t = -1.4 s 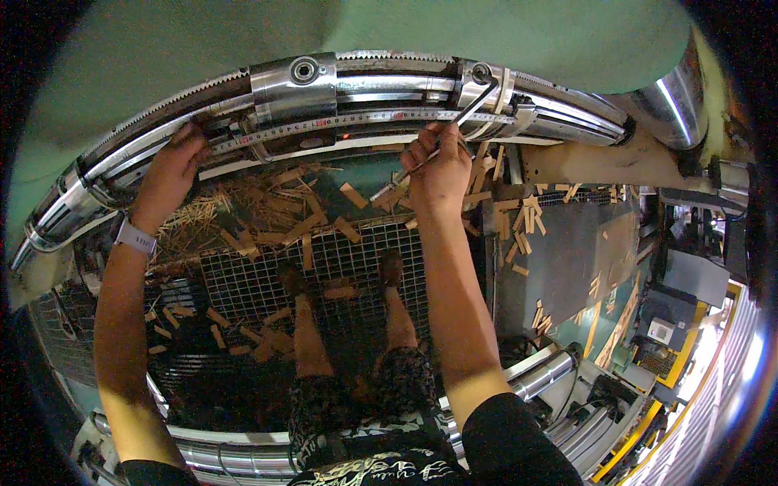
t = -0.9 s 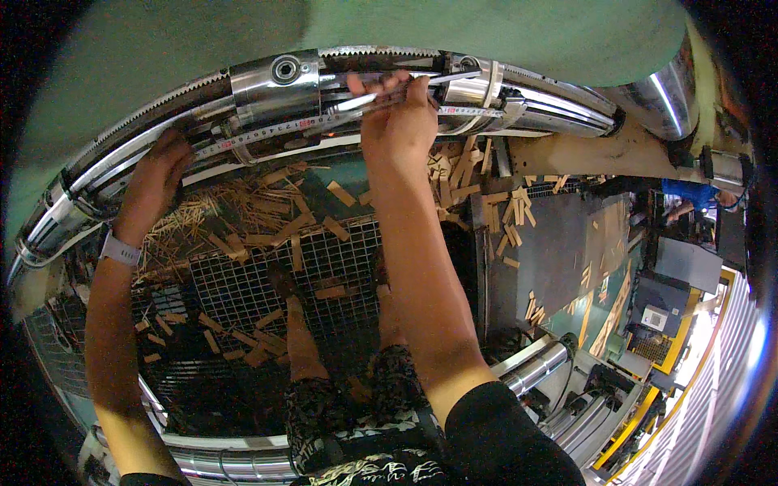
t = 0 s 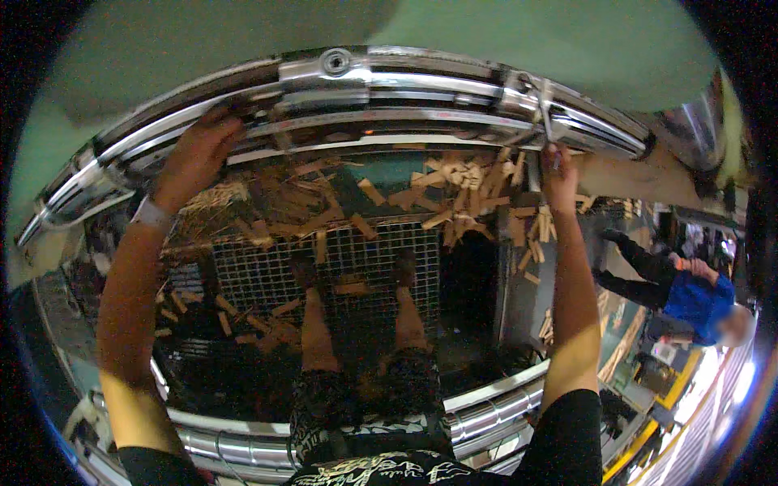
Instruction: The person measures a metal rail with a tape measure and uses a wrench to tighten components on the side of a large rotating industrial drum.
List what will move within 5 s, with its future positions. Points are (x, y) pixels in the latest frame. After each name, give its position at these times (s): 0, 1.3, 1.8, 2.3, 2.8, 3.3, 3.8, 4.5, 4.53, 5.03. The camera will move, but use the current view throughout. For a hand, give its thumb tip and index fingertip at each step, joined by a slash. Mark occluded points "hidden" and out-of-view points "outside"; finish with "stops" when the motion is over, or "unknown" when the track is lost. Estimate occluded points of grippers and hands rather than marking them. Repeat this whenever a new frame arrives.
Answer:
black and blue tape measure: (221, 146) (219, 136) (225, 138) (220, 141) (223, 140) (223, 136) (219, 143) (234, 137) (235, 136) (217, 142)
pair of steel hex keys: (550, 136) (461, 97) (557, 137) (564, 140) (566, 174) (497, 137) (468, 106) (586, 137) (587, 138) (573, 139)
steel shaft collar with white ring: (526, 104) (530, 108) (544, 109) (536, 109) (543, 111) (544, 110) (538, 111) (562, 114) (564, 115) (543, 109)
right hand: (549, 148)/(549, 142) (498, 86)/(476, 78) (554, 155)/(546, 151) (569, 151)/(562, 146) (570, 171)/(560, 171) (520, 121)/(500, 120) (513, 92)/(482, 80) (592, 156)/(577, 150) (591, 154)/(579, 150) (583, 151)/(577, 146)

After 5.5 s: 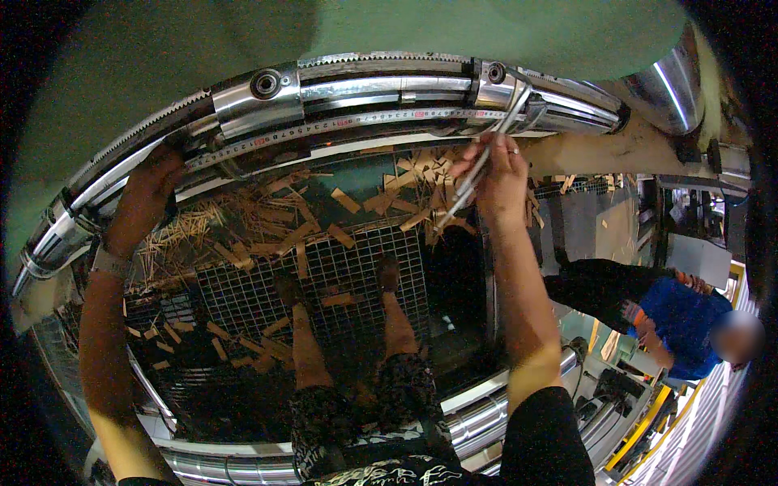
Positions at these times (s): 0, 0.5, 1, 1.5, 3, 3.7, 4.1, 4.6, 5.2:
black and blue tape measure: (169, 181) (172, 180) (174, 179) (184, 175) (193, 167) (193, 167) (194, 166) (200, 163) (191, 169)
pair of steel hex keys: (489, 152) (445, 110) (445, 123) (542, 118) (555, 103) stops
steel shaft collar with white ring: (500, 95) (497, 95) (478, 92) (501, 94) (511, 90) (516, 89) (521, 89) (518, 88) (515, 91)
left hand: (180, 172)/(177, 166) (183, 170)/(177, 167) (187, 168)/(188, 153) (196, 167)/(195, 159) (207, 155)/(202, 153) (208, 155)/(203, 151) (208, 156)/(203, 152) (208, 155)/(208, 146) (205, 160)/(200, 156)
right hand: (500, 135)/(482, 138) (474, 88)/(444, 88) (468, 102)/(444, 108) (545, 135)/(536, 141) (572, 119)/(559, 125) (574, 118)/(565, 126) (576, 118)/(564, 125) (573, 119)/(561, 123) (568, 126)/(562, 119)

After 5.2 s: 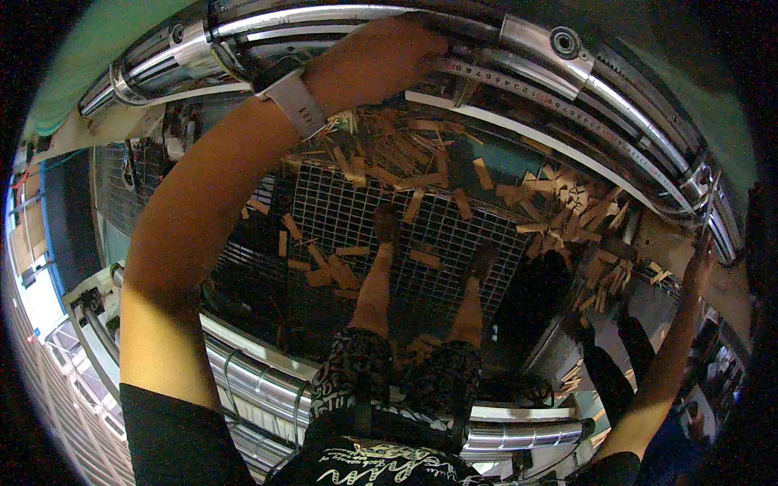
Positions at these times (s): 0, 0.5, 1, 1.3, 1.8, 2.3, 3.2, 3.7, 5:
black and blue tape measure: (415, 61) (390, 78) (387, 71) (427, 162) hidden hidden (404, 63) (386, 42) (391, 41)
pair of steel hex keys: (709, 215) (702, 211) (703, 240) (522, 304) (425, 164) (376, 80) (453, 130) (593, 217) (644, 193)
left hand: (441, 63)/(431, 54) (431, 60)/(425, 51) (424, 72)/(424, 62) (443, 187)/(432, 149) (306, 272)/(295, 272) (344, 281)/(337, 280) (404, 94)/(399, 82) (390, 70)/(378, 52) (399, 65)/(380, 49)
right hand: (705, 239)/(703, 228) (707, 232)/(697, 233) (700, 254)/(692, 249) (538, 302)/(538, 298) (427, 175)/(438, 180) (387, 77)/(375, 87) (452, 131)/(447, 136) (585, 215)/(574, 203) (653, 206)/(649, 186)

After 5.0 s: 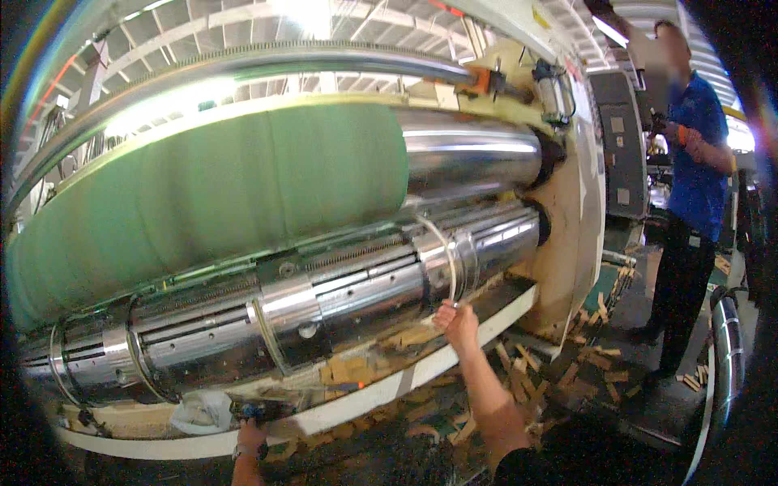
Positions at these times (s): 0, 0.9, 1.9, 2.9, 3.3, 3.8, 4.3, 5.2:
left hand: (268, 427)/(250, 422) (267, 433)/(249, 421) (256, 439)/(243, 426) stops
right hand: (460, 300)/(445, 303) (460, 293)/(450, 301) (449, 299)/(448, 302) (460, 315)/(461, 309) (457, 315)/(467, 326) (458, 321)/(454, 305) (459, 332)/(443, 324) (455, 337)/(446, 321)

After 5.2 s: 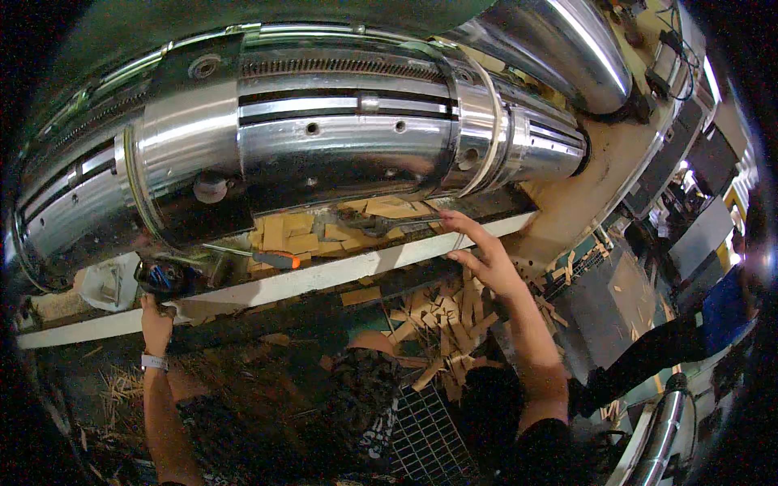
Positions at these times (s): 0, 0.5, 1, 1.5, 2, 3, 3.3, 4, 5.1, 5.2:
pair of steel hex keys: (440, 214) (491, 209) (464, 205) (459, 220) (461, 213) (464, 209) (462, 214) (466, 218) (478, 218) (470, 216)
right hand: (452, 255)/(450, 226) (480, 206)/(473, 197) (457, 202)/(455, 201) (446, 227)/(453, 229) (482, 239)/(472, 220) (477, 215)/(481, 228) (467, 238)/(481, 225) (479, 226)/(492, 231) (481, 221)/(474, 223) (475, 221)/(470, 216)

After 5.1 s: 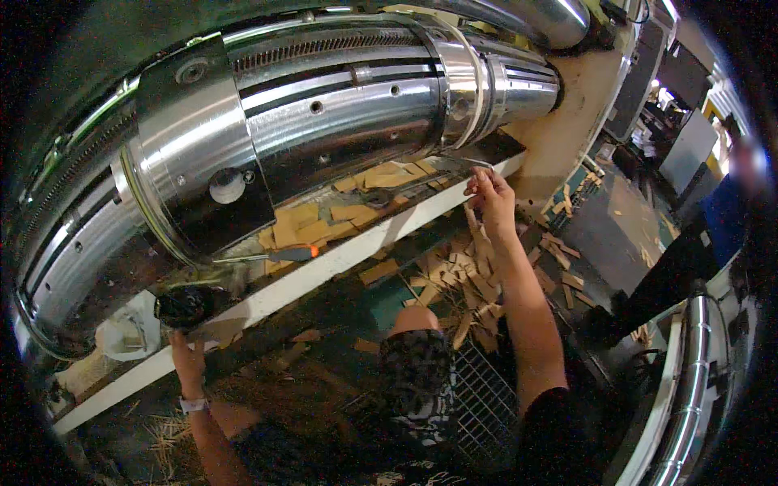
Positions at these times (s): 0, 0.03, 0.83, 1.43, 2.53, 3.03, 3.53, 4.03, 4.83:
black and blue tape measure: (182, 306) (181, 308) (173, 311) (169, 314) (175, 312) (174, 310) (174, 311) (173, 310) (194, 297)
pair of steel hex keys: (475, 166) (468, 166) (431, 179) (436, 164) (448, 152) (441, 159) (442, 167) (449, 172) (457, 170)
left hand: (195, 340)/(174, 328) (195, 340)/(175, 329) (196, 333)/(176, 333) (189, 334)/(161, 332) (195, 326)/(173, 322) (193, 325)/(174, 328) (203, 330)/(174, 333) (214, 323)/(198, 330) (227, 300)/(217, 303)
right hand: (479, 168)/(473, 172) (474, 170)/(467, 166) (440, 193)/(437, 190) (444, 169)/(447, 173) (442, 154)/(469, 145) (452, 162)/(455, 162) (445, 180)/(452, 180) (431, 184)/(452, 184) (442, 162)/(447, 182)

